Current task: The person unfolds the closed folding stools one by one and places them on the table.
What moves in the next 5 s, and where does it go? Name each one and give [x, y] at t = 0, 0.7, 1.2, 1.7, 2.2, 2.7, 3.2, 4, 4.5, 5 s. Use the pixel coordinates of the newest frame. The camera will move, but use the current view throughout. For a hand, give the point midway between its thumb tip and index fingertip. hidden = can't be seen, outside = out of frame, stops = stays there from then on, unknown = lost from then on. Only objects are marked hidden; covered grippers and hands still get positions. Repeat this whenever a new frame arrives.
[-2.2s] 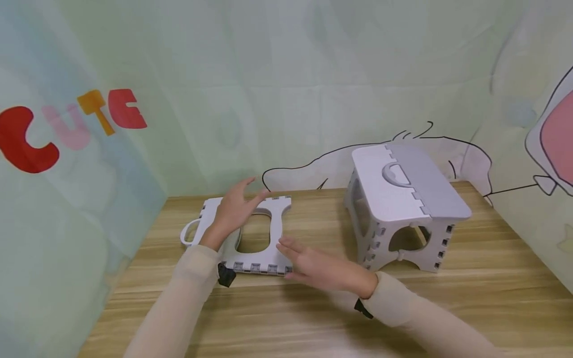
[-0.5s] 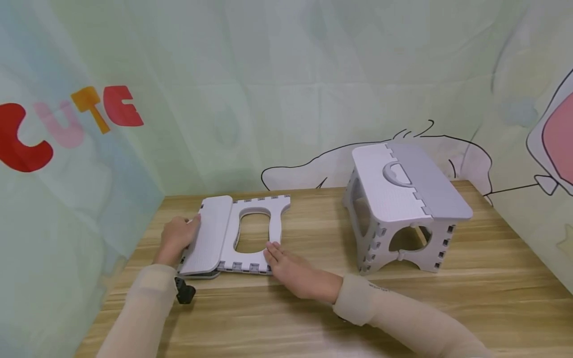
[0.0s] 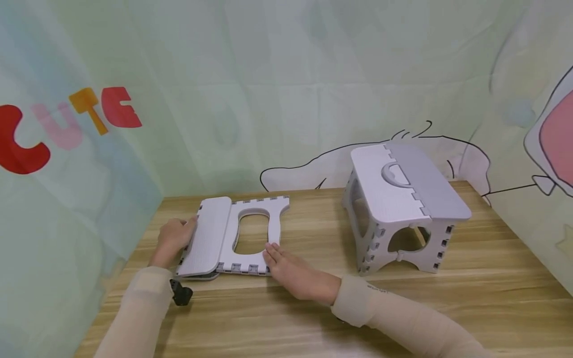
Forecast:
light gray folding stool: [230, 237] [230, 234] [228, 231] [229, 227] [232, 225] [235, 220] [242, 213] [256, 206] [269, 204] [281, 202]
left hand: [181, 220] [180, 218] [177, 211] [175, 204] [177, 196] [180, 186] [188, 173] [213, 157] [237, 147] [258, 143]
right hand: [262, 257] [263, 256] [264, 256] [261, 257] [262, 258] [264, 254] [267, 253] [274, 252] [280, 253] [284, 252]

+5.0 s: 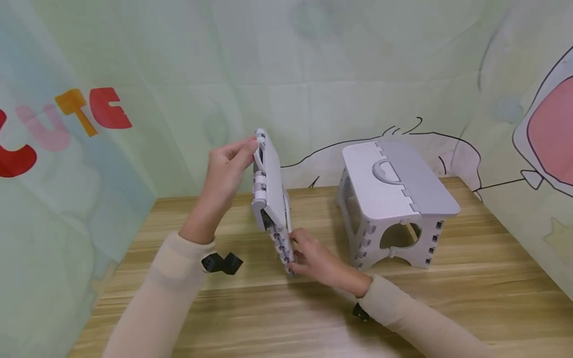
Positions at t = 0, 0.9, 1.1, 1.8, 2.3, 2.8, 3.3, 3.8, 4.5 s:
light gray folding stool: [272, 201] [285, 201] stops
left hand: [248, 142] [268, 140] [270, 141] [241, 170] [252, 203] [270, 228] [278, 239] stops

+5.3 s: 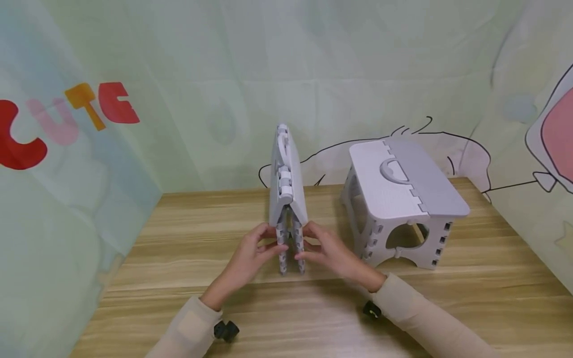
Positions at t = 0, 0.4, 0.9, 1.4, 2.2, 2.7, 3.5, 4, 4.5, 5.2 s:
light gray folding stool: [286, 199] [284, 199] [281, 200] [278, 201] [275, 201] [273, 202] [270, 203] stops
left hand: [274, 239] [268, 240] [262, 239] [256, 239] [249, 240] [245, 239] [239, 240] [236, 239] [233, 240] [231, 240]

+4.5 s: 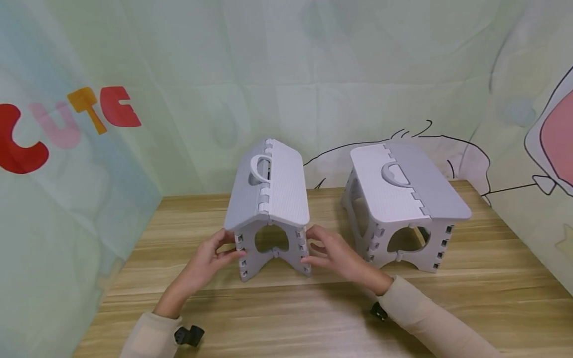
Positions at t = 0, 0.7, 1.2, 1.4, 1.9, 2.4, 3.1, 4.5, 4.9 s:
left hand: [234, 243] [232, 243] [233, 244] [230, 241] [210, 210] [223, 184] [238, 179] unknown
right hand: [291, 249] [292, 248] [291, 247] [290, 241] [307, 205] [294, 182] [269, 173] stops

